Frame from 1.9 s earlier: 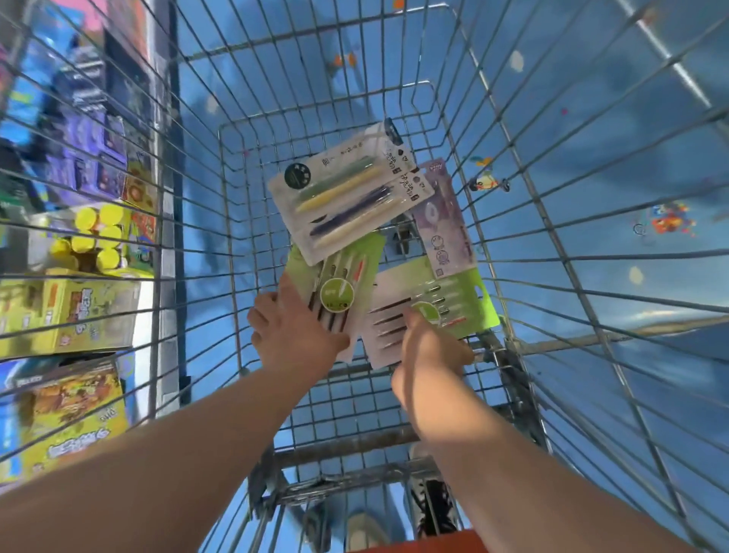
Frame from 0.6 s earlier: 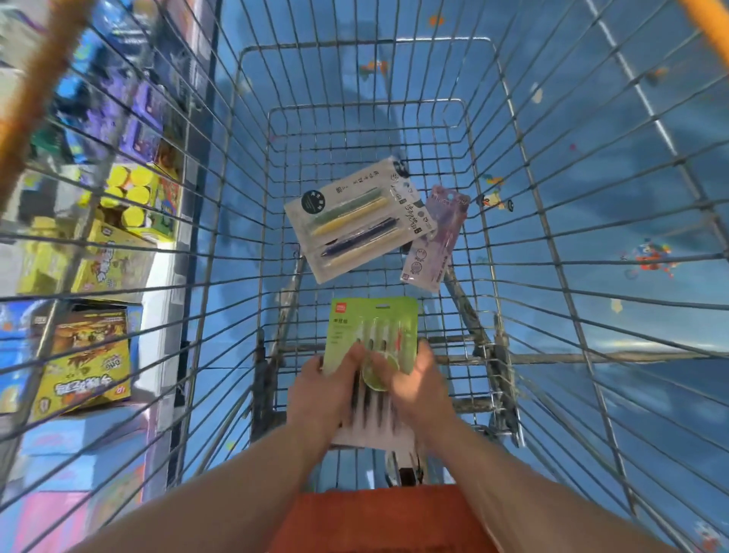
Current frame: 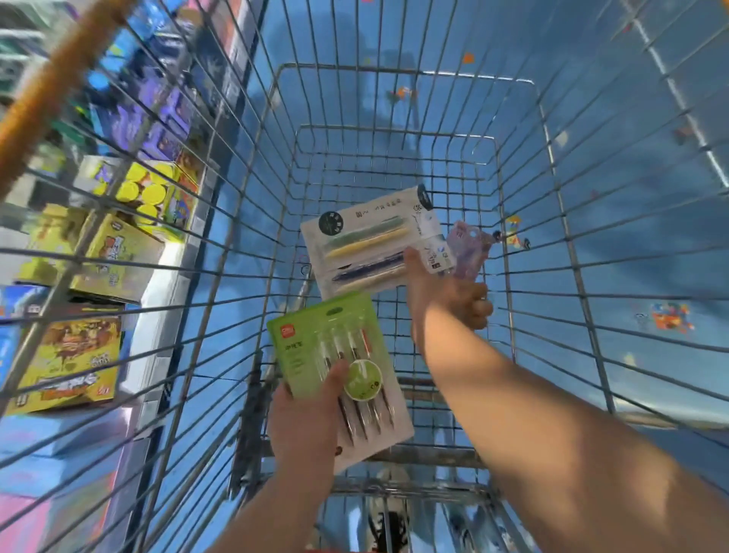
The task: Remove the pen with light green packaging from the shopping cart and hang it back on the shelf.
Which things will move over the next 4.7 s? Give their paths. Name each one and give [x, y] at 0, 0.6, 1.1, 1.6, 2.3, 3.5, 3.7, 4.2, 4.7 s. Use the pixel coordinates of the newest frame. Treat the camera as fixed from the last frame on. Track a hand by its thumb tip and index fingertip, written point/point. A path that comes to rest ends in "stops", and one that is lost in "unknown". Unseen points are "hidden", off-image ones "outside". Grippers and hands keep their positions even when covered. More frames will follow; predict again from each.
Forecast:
light green four-pen pack: [344, 380] [326, 364] [327, 381] [333, 376] [301, 410] hidden hidden [372, 399] [393, 426]
white pack with teal and yellow pens: [364, 231] [364, 244] [369, 255] [370, 266] [397, 281] [318, 397] [307, 379] [280, 385] [283, 393]
white pack with blue and cream pens: [376, 270] [372, 289] [377, 304] [390, 313] [459, 366] [395, 422] [369, 423] [344, 422] [354, 423]
purple pen pack: [467, 249] [467, 249] [467, 249] [467, 249] [467, 249] [467, 249] [467, 249] [372, 248] [402, 263]
left hand: [341, 357]/[321, 368] [319, 343]/[305, 355] [321, 360]/[308, 369] [329, 353]/[314, 362] [298, 378]/[282, 392] [341, 387]/[338, 384] [344, 385]/[346, 375] [336, 411]/[318, 387] [349, 415]/[324, 392]
right hand: [410, 248]/[473, 290] [381, 270]/[455, 265] [383, 246]/[442, 265] [379, 277]/[400, 271] [407, 266]/[428, 234] [390, 312]/[378, 300] [372, 313]/[374, 306] [341, 264]/[388, 267] [397, 303]/[411, 296]

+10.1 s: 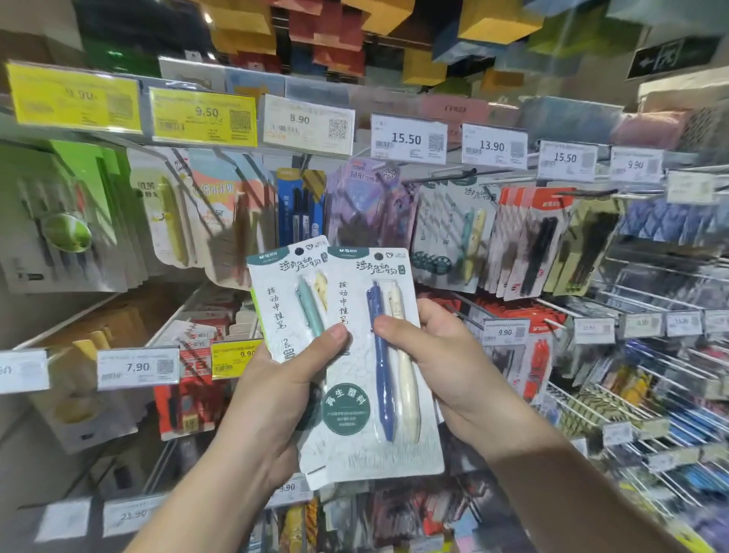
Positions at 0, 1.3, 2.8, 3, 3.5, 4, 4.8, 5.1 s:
light green four-pen pack: [260, 319] [526, 396] [522, 321] [504, 324] [482, 328] [496, 331] [535, 349] [536, 350]
white pack with teal and yellow pens: [296, 336] [474, 393] [475, 325] [454, 324] [432, 330] [445, 332] [475, 340] [476, 344]
white pack with blue and cream pens: [378, 363] [650, 334] [552, 260] [518, 254] [488, 236] [506, 237] [603, 204] [603, 204]
left hand: [347, 335]/[338, 315] [516, 386]/[475, 364] [540, 304]/[452, 300] [488, 318]/[444, 301] [466, 322]/[425, 305] [476, 328]/[436, 308] [506, 346]/[477, 317] [510, 350]/[477, 319]
right hand: [376, 324]/[373, 311] [617, 242]/[573, 262] [533, 190]/[523, 176] [515, 216]/[509, 201] [495, 184]/[493, 189] [493, 216]/[497, 222] [478, 237]/[471, 253] [466, 255]/[466, 259]

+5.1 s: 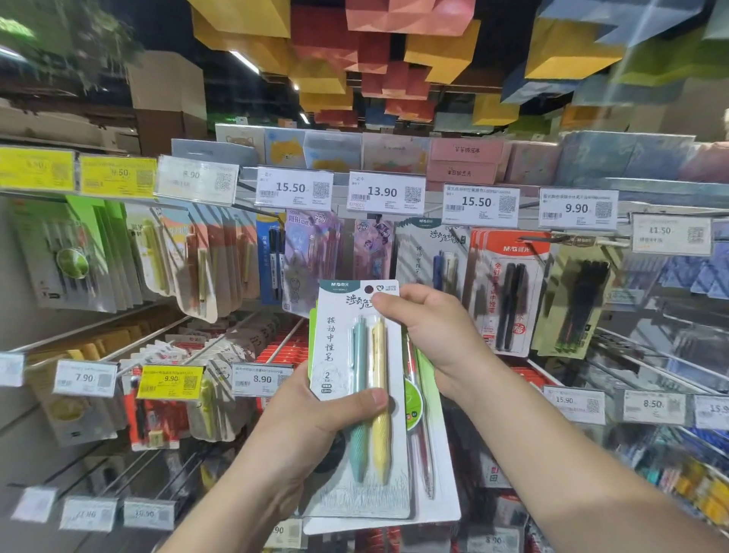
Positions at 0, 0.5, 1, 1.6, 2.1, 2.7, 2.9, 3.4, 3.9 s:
light green four-pen pack: [425, 416] [334, 370] [332, 404] [332, 394] [330, 389] [331, 389] [328, 392] [312, 404] [268, 420]
white pack with teal and yellow pens: [360, 399] [392, 392] [405, 380] [454, 331] [445, 309] [448, 309] [444, 311] [431, 299] [426, 289]
left hand: [386, 411]/[370, 371] [343, 354]/[369, 366] [328, 361]/[342, 350] [299, 343]/[305, 345] [293, 343]/[306, 341] [293, 345]/[305, 341] [292, 348]/[302, 342] [275, 351]/[283, 349] [225, 373]/[240, 368]
right hand: [369, 302]/[372, 306] [417, 296]/[416, 296] [441, 282]/[424, 282] [465, 247]/[453, 246] [463, 229]/[464, 263] [471, 224]/[471, 200] [470, 231]/[468, 210] [462, 233]/[455, 236] [459, 225]/[467, 235]

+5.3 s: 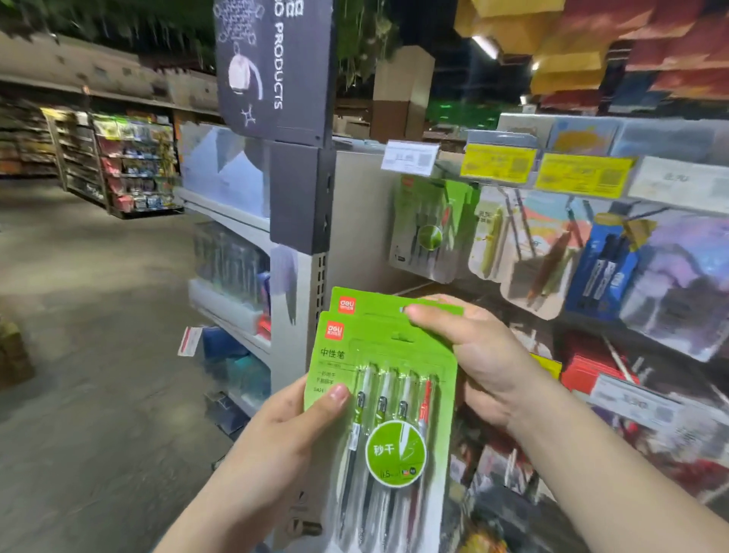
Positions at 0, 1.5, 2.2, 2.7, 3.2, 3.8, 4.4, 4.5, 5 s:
light green four-pen pack: [378, 439] [335, 291] [348, 285] [358, 282] [371, 283] [396, 240] [402, 229] [404, 228] [411, 238]
light green four-pen pack: [399, 303] [406, 227] [425, 220] [421, 204] [416, 193] hidden hidden hidden hidden
left hand: [345, 393]/[368, 372] [316, 258]/[339, 245] [330, 252]/[353, 244] [338, 247]/[356, 242] [354, 248]/[372, 245] [363, 268]/[379, 268] [361, 272]/[375, 280] [360, 273]/[369, 286] [353, 278]/[364, 285]
right hand: [405, 314]/[398, 312] [411, 174]/[422, 165] [437, 172]/[443, 187] [442, 192]/[454, 181] [392, 221]/[393, 225] [401, 176]/[412, 175] [409, 162]/[432, 158] [408, 165]/[431, 159] [422, 179]/[432, 166]

